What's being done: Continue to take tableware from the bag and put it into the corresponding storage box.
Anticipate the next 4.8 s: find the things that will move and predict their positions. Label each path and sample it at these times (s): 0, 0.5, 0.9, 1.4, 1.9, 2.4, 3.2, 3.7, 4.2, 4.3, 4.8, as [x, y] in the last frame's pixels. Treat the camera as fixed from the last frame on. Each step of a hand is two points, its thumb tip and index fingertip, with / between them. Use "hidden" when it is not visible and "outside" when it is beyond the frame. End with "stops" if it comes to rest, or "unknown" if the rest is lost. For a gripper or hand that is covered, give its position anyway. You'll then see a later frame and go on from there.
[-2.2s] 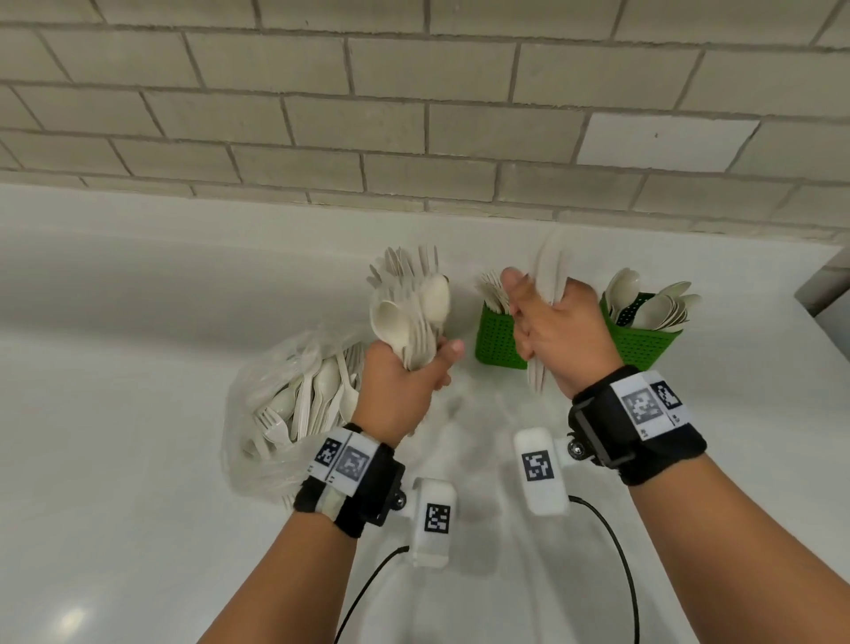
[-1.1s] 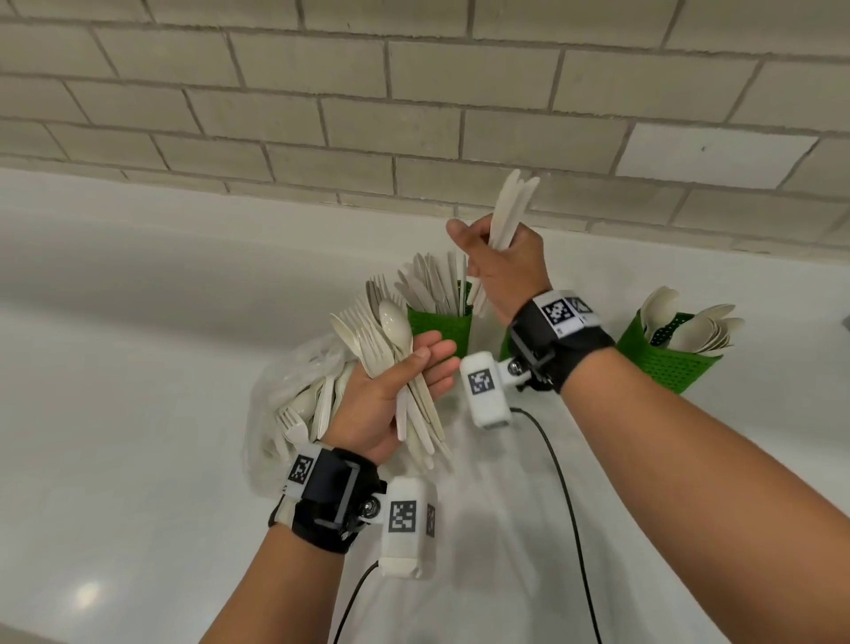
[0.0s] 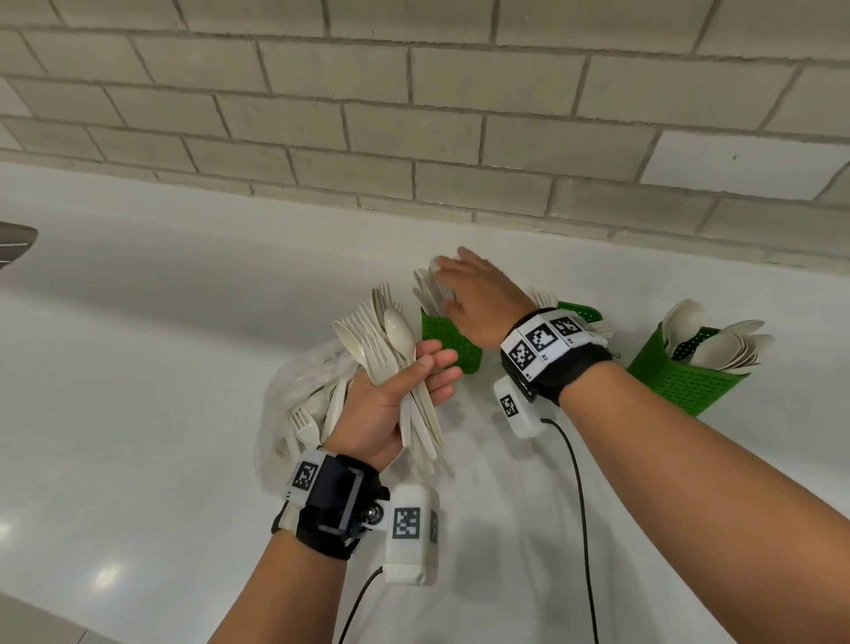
bunch of mixed white plastic cutlery: [393, 369] [432, 372] [496, 408] [505, 410] [506, 414] [499, 415] [492, 408] [477, 412] [476, 419] [477, 420] [483, 403]
bunch of white plastic forks: hidden hidden hidden hidden hidden hidden [529, 352] [603, 371] [559, 384] [566, 381] [668, 337]
left hand: [428, 360]/[439, 343] [473, 379]/[478, 353] [535, 426]/[546, 409] [541, 427]/[545, 426] [533, 439]/[538, 435] [526, 432]/[529, 431] [531, 422]/[516, 450] [533, 441]/[519, 441] [531, 456]/[543, 451] [537, 458]/[548, 452] [531, 435]/[527, 434]
right hand: [448, 294]/[436, 265] [447, 362]/[455, 341] [522, 399]/[525, 405] [540, 369]/[546, 372] [576, 351]/[556, 361] [566, 340]/[553, 342] [526, 340]/[540, 368] [545, 340]/[549, 348] [513, 371]/[504, 375] [514, 365]/[517, 375] [674, 267]/[678, 294]

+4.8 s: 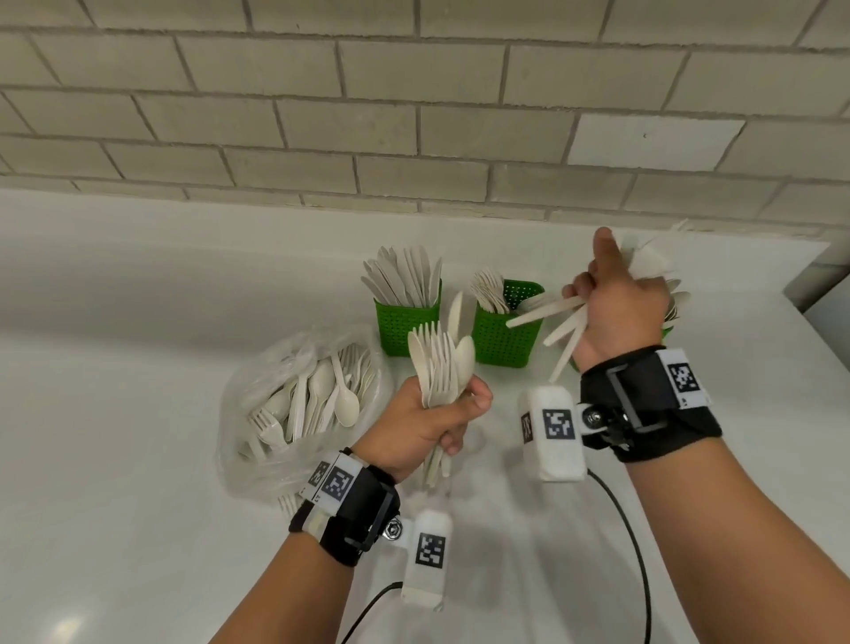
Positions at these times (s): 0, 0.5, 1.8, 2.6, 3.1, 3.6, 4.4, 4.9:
bunch of mixed white plastic cutlery: [440, 378] [432, 359] [419, 352] [433, 368] [435, 363] [416, 355] [431, 351] [433, 366]
bunch of white plastic forks: [598, 299] [474, 345] [506, 357] [494, 353] [474, 385] [522, 371] [475, 377] [475, 386]
left hand: [487, 402]/[482, 402] [473, 387]/[478, 368] [457, 367]/[456, 369] [477, 375]/[471, 369] [473, 366]/[470, 391] [442, 356]/[443, 368] [468, 355]/[466, 377] [469, 375]/[478, 382]
right hand: [596, 235]/[602, 259] [423, 382]/[467, 375] [476, 333]/[477, 321] [452, 322]/[447, 337] [466, 324]/[450, 326] [510, 309]/[477, 336] [474, 339]/[488, 386] [463, 346]/[458, 358]

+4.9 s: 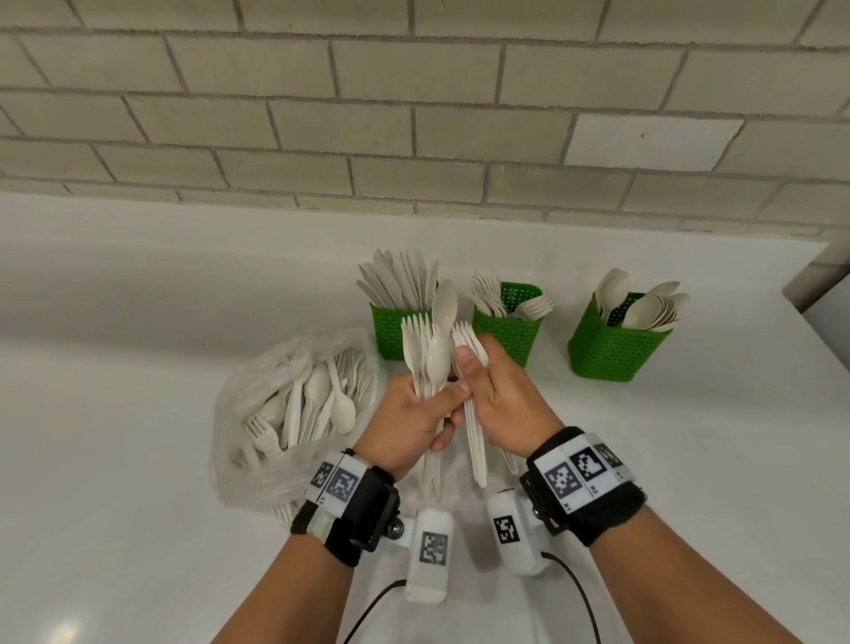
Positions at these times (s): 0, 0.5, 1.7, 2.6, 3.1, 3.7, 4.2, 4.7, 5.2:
bunch of mixed white plastic cutlery: [429, 372] [417, 365] [419, 369] [403, 350] [391, 359] [402, 358] [427, 363] [409, 353] [411, 350]
bunch of white plastic forks: [471, 392] [460, 380] [474, 396] [471, 380] [532, 266] [497, 301] hidden hidden hidden
bunch of white plastic spoons: hidden hidden hidden hidden hidden hidden [453, 310] [441, 377] [448, 374]
left hand: [466, 380]/[475, 388] [450, 371]/[459, 387] [474, 387]/[469, 352] [436, 345]/[448, 335] [426, 354]/[436, 350] [439, 354]/[449, 353] [466, 368]/[480, 374] [422, 338]/[443, 396] [421, 332]/[449, 389]
right hand: [459, 351]/[454, 363] [445, 391]/[459, 373] [452, 417]/[441, 424] [453, 392]/[457, 391] [512, 270]/[524, 267] [500, 318]/[482, 269] [444, 307]/[450, 322] [434, 326]/[446, 354] [430, 342]/[446, 362]

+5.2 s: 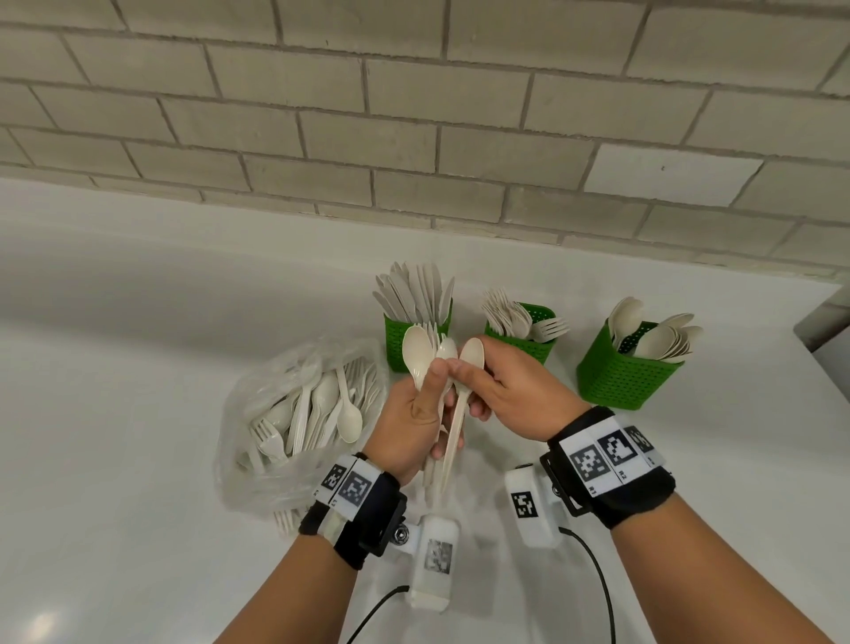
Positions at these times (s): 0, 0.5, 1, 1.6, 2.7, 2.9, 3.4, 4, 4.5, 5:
bunch of mixed white plastic cutlery: [425, 365] [430, 367] [417, 363] [406, 362] [429, 379] [426, 378] [427, 373] [449, 353] [556, 261] [544, 322]
bunch of white plastic spoons: [461, 392] [461, 380] [458, 390] [493, 364] [473, 386] [464, 407] [459, 411] [481, 401] [675, 293] [637, 328]
left hand: [437, 349]/[459, 407] [459, 370]/[471, 383] [452, 361]/[459, 376] [473, 406]/[438, 370] [475, 379]/[472, 418] [475, 402]/[455, 415] [476, 395]/[473, 394] [499, 388]/[497, 372] [614, 267]/[616, 262] [588, 326]/[597, 330]
right hand: [445, 359]/[459, 380] [435, 359]/[452, 373] [464, 350]/[457, 360] [480, 326]/[480, 335] [448, 387]/[438, 345] [439, 400]/[425, 379] [447, 427]/[455, 411] [467, 415]/[469, 396] [661, 292]/[698, 220] [643, 346]/[629, 311]

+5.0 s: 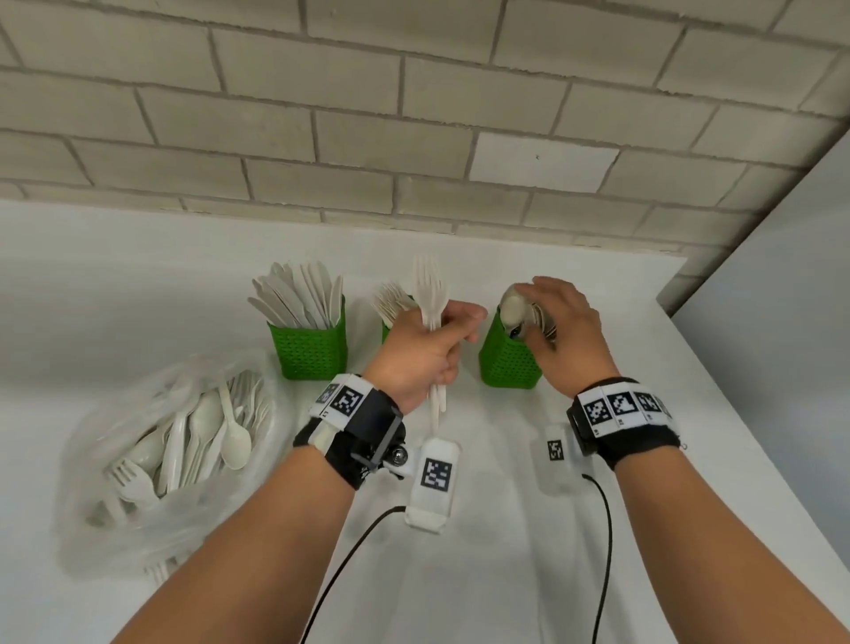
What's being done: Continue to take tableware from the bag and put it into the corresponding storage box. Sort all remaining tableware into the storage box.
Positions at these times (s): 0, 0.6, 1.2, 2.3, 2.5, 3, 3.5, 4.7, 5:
bunch of mixed white plastic cutlery: [432, 316] [428, 360] [379, 366] hidden hidden hidden hidden hidden hidden
few white plastic forks: hidden [457, 341] [467, 348] [430, 354] [417, 357] [406, 401] [427, 347] hidden hidden
white plastic knife: hidden hidden [396, 380] [333, 351] [382, 350] [356, 368] [348, 367] [321, 344] [276, 281]
left hand: [473, 317]/[481, 320] [468, 371]/[461, 379] [421, 378]/[402, 398] [396, 355]/[379, 331] [437, 369]/[423, 345] [419, 397]/[418, 379] [403, 371]/[393, 358] [309, 323]/[349, 345] [189, 331]/[202, 321]
right hand: [530, 329]/[514, 297] [457, 312]/[450, 336] [495, 289]/[488, 272] [447, 309]/[468, 294] [415, 333]/[432, 321] [401, 381]/[401, 346] [430, 327]/[428, 303] [348, 298]/[340, 284] [302, 233]/[292, 216]

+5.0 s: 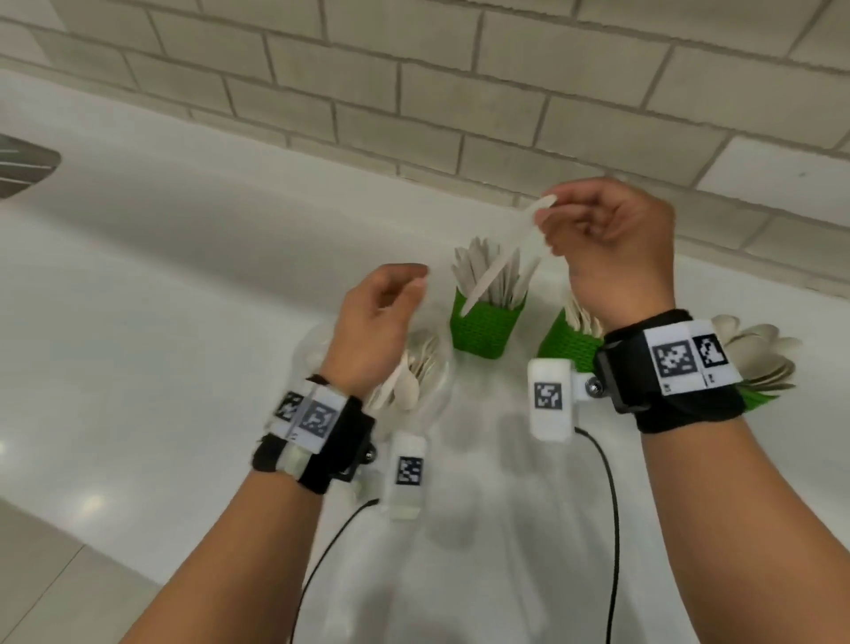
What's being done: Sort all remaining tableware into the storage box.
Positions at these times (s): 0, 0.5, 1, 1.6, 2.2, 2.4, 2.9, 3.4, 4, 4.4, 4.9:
white plastic knife: [506, 255] [465, 262] hidden hidden hidden hidden hidden hidden hidden hidden hidden
clear plastic bag of cutlery: [392, 378] [367, 378] [343, 361] [360, 361] [365, 355] [364, 357] [365, 354] [358, 362] stops
handful of white plastic spoons and forks: hidden hidden hidden [390, 355] [391, 357] [406, 355] [410, 352] [408, 321] [357, 328] [281, 295] [309, 331]
left hand: [417, 281]/[428, 276] [330, 374]/[356, 343] [334, 340]/[347, 322] [347, 357]/[365, 335] [352, 347]/[362, 322] [348, 340]/[357, 314] [367, 334]/[363, 307] [345, 287]/[348, 279] [390, 322]/[398, 333] [305, 296]/[294, 317] [347, 325]/[320, 369]
right hand: [543, 215]/[546, 198] [459, 258]/[453, 246] [346, 359]/[378, 353] [358, 359]/[388, 368] [362, 366]/[390, 358] [392, 372]/[397, 368] [393, 369]/[394, 370] [371, 329]/[384, 314] [348, 390]/[362, 350] [335, 381]/[393, 363] [345, 379]/[354, 373]

